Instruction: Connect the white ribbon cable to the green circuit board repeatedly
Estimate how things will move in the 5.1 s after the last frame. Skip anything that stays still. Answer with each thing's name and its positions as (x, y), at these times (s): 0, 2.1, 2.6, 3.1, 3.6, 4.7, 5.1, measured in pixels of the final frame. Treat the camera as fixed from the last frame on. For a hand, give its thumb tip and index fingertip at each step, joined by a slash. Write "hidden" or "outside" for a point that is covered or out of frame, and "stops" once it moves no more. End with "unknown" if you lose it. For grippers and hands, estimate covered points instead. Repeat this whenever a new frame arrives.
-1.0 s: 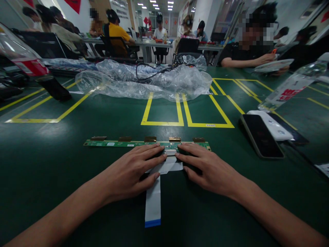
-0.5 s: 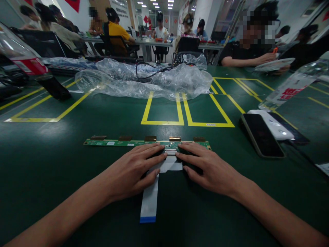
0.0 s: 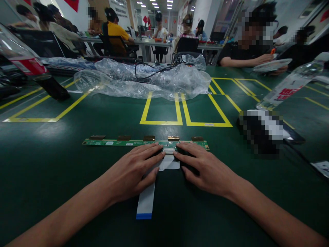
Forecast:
white ribbon cable with blue tip: (149, 189) outside (60, 158) (97, 158) (169, 155) (153, 181) (152, 188)
long green circuit board: (145, 143) outside outside outside outside hidden (62, 129)
right hand: (184, 168)/(172, 154) (187, 160)/(176, 155) (188, 158)/(178, 152) (186, 161)/(176, 156) (181, 175)/(168, 155) (181, 184)/(167, 164) unknown

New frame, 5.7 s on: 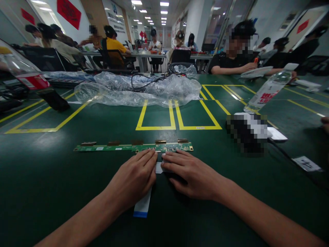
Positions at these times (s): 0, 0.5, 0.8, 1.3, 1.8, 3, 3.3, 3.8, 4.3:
white ribbon cable with blue tip: (145, 200) (141, 204) (139, 204) (156, 166) (156, 164) (136, 199) (136, 200) (136, 197) (130, 198)
long green circuit board: (134, 148) (138, 146) (139, 146) (136, 147) (140, 145) (134, 150) (134, 150) (134, 150) (136, 148)
left hand: (154, 168)/(159, 155) (154, 176)/(163, 159) (155, 176)/(163, 159) (156, 176)/(160, 158) (155, 174)/(159, 155) (149, 179)/(159, 163) (149, 179)/(159, 162) (148, 176)/(159, 162) (148, 175)/(158, 160)
right hand: (172, 180)/(159, 168) (170, 183)/(156, 166) (171, 180)/(157, 166) (171, 179)/(160, 158) (169, 178)/(160, 156) (176, 173)/(164, 163) (175, 172)/(163, 162) stops

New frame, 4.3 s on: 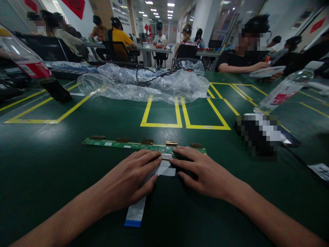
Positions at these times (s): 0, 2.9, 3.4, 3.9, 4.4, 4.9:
white ribbon cable with blue tip: (139, 204) outside (88, 158) (155, 196) (154, 198) (164, 203)
long green circuit board: (144, 147) (4, 138) (4, 138) (4, 138) (4, 138) hidden
right hand: (182, 174)/(169, 160) (183, 170)/(171, 164) (183, 169)/(171, 164) (177, 175)/(168, 156) (175, 183)/(164, 161) (177, 183)/(165, 160)

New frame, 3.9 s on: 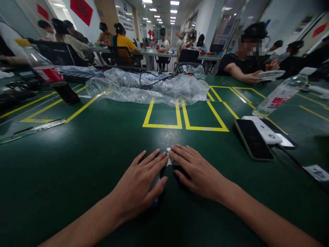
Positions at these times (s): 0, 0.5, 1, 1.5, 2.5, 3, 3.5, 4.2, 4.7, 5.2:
white ribbon cable with blue tip: (156, 180) (155, 182) (163, 184) (162, 189) (157, 192) (152, 189) (158, 187) (153, 189) (150, 189) (148, 185)
long green circuit board: (30, 133) (30, 133) hidden hidden (142, 144) (141, 146) (143, 147) (143, 151) (140, 151) (139, 151)
left hand: (166, 179)/(170, 157) (131, 150)/(134, 140) unknown
right hand: (176, 172)/(168, 154) (174, 179)/(164, 158) (176, 179)/(165, 158) (175, 179)/(165, 158) (171, 178)/(165, 161) (169, 185)/(162, 163) (171, 190)/(163, 162) (172, 182)/(164, 159) (177, 174)/(167, 160) (176, 165)/(167, 160)

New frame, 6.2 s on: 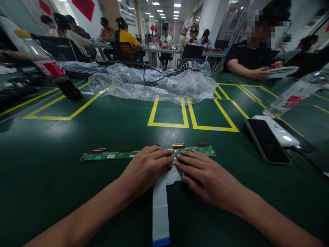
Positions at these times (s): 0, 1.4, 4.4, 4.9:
white ribbon cable with blue tip: (160, 193) (160, 195) hidden (73, 179)
long green circuit board: (147, 153) (147, 155) (28, 135) (28, 135)
left hand: (169, 165)/(175, 160) (161, 179)/(173, 165) unknown
right hand: (184, 178)/(174, 167) (193, 177)/(179, 163) (194, 175)/(181, 167) (193, 174)/(180, 168)

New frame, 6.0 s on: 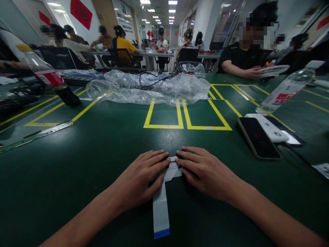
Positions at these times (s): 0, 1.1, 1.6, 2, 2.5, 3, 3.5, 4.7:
long green circuit board: (32, 139) (32, 139) (71, 139) (103, 139) (141, 139) (148, 146) (154, 149) (150, 149)
left hand: (163, 175)/(173, 161) (101, 142)/(102, 132) unknown

